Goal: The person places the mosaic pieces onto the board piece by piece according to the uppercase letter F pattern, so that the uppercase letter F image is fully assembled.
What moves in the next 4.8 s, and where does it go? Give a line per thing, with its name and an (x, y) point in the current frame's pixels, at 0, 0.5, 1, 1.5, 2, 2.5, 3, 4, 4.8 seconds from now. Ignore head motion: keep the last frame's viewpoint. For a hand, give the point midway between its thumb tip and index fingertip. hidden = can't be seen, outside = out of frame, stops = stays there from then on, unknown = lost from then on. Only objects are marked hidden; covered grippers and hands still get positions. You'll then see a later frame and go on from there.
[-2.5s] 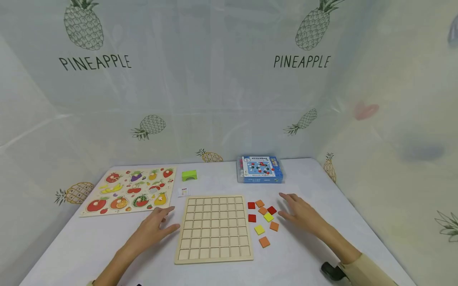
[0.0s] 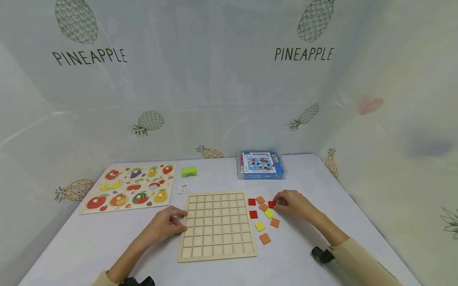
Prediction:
red square tile: (271, 204) (266, 199) (255, 197) (244, 196) (233, 200) (227, 202) stops
right hand: (277, 208) (270, 203) (259, 201) (247, 201) (236, 203) (230, 205) (227, 206) (229, 206) (258, 205)

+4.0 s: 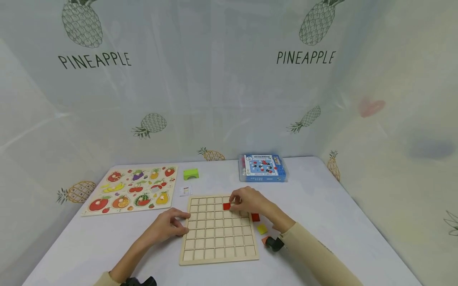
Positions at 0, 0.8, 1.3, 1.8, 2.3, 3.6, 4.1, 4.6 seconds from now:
red square tile: (254, 205) (254, 205) (254, 205) (254, 205) (254, 204) (244, 199) (234, 200) (225, 203)
right hand: (231, 209) (260, 208) (257, 208) (254, 208) (255, 208) (245, 203) (234, 204) (226, 207)

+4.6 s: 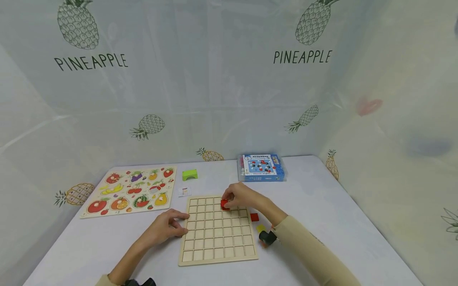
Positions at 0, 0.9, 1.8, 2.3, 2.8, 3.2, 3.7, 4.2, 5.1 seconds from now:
red square tile: (254, 217) (254, 217) (254, 217) (254, 217) (254, 217) (255, 217) (255, 216) (255, 215) (251, 205)
right hand: (224, 207) (217, 210) (221, 208) (241, 213) (257, 221) (255, 221) (255, 221) (256, 221) (252, 210)

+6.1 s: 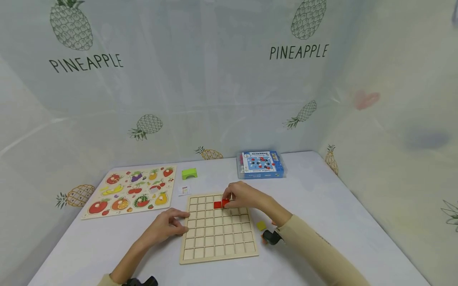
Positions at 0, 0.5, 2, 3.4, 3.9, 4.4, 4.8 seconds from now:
red square tile: (225, 203) (215, 204) (209, 205) stops
right hand: (225, 206) (214, 207) (208, 209) (264, 201) stops

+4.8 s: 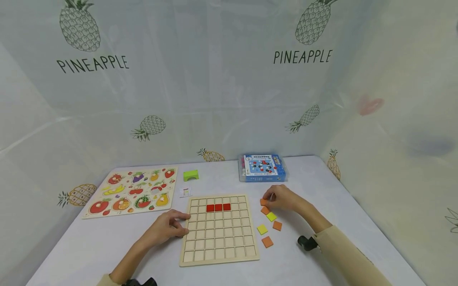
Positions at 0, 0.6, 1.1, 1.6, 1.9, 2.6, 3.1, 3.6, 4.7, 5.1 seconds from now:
orange square tile: (264, 203) (261, 202) (251, 203) (237, 203) (229, 205) (212, 213) stops
right hand: (266, 205) (264, 205) (252, 206) (238, 206) (230, 209) (212, 217) (210, 218) (210, 218) (238, 207) (255, 208)

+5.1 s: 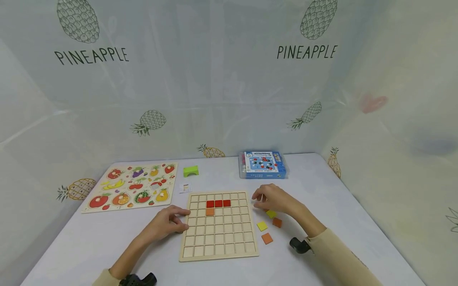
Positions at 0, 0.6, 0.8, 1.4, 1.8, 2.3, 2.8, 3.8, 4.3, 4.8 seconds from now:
orange square tile: hidden (265, 207) (265, 207) (265, 205) (265, 205) (260, 204) (252, 207) (223, 214) (214, 219) (211, 220)
right hand: (255, 206) (266, 210) (266, 210) (266, 209) (266, 209) (261, 208) (251, 210) (222, 218) (212, 223) (209, 224)

